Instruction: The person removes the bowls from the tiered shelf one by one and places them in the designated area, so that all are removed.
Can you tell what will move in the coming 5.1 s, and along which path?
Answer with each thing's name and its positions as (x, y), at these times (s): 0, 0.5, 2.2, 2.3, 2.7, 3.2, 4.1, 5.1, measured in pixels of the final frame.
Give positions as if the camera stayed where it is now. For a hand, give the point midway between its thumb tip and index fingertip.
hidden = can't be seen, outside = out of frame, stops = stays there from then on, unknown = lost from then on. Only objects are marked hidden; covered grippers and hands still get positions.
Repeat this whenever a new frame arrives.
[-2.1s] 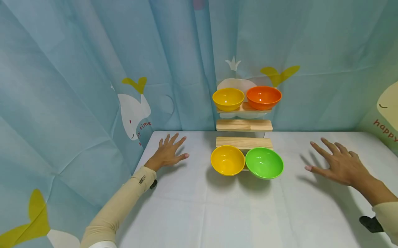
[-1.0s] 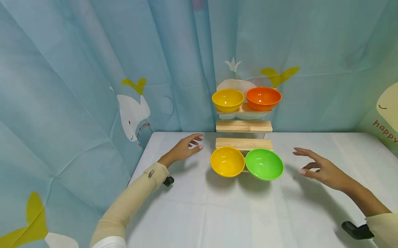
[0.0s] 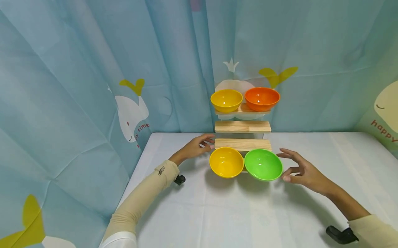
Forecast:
green plastic bowl: (263, 165) (263, 165) (263, 165) (263, 165) (264, 165) (264, 165) (272, 165) (268, 176)
right hand: (290, 163) (288, 165) (276, 165) (276, 165) (277, 165) (277, 166) (286, 166) (283, 175)

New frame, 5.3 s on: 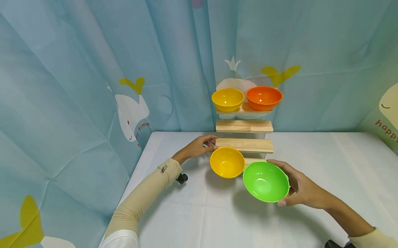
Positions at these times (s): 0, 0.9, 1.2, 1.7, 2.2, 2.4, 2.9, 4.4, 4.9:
green plastic bowl: (266, 182) (248, 197) (243, 200) (234, 203) (226, 205) (222, 207) (214, 207) (200, 206) (200, 206)
right hand: (281, 180) (263, 193) (258, 196) (248, 200) (240, 202) (236, 204) (228, 204) (213, 203) (213, 204)

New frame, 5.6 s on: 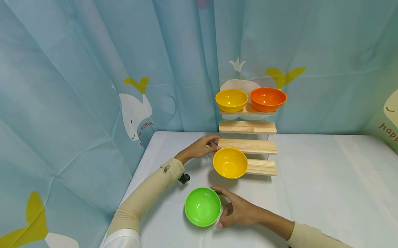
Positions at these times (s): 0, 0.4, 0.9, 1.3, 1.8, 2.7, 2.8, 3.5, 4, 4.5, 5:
right hand: (222, 204) (233, 208) (253, 207) (265, 193) (264, 171) (248, 163) (246, 163) (241, 163) (241, 163) (244, 163) (246, 164)

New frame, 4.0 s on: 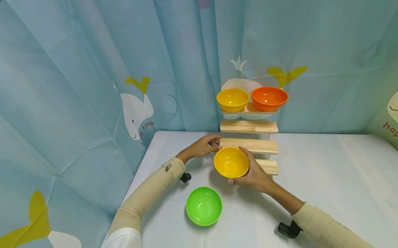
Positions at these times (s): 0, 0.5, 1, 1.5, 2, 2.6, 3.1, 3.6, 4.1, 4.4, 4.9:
yellow plastic bowl: (231, 163) (234, 162) (237, 164) (239, 167) (243, 171) (244, 179) (244, 183) (246, 190) (247, 199) (246, 202) (246, 207)
right hand: (242, 163) (245, 162) (247, 163) (250, 167) (253, 171) (255, 178) (255, 183) (258, 189) (259, 197) (258, 200) (257, 204)

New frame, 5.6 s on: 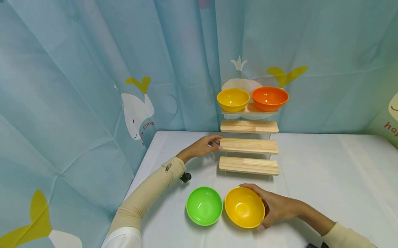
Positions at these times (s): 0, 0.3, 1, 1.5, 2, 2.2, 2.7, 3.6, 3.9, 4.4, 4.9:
right hand: (257, 204) (257, 205) (258, 205) (258, 205) (257, 204) (258, 205) (264, 198) (287, 155) (291, 140) (298, 116) (296, 102)

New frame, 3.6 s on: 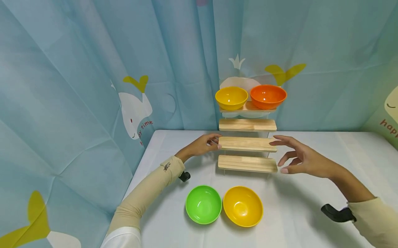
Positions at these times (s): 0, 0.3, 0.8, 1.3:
right hand: (285, 153) (290, 138) (296, 114) (294, 100)

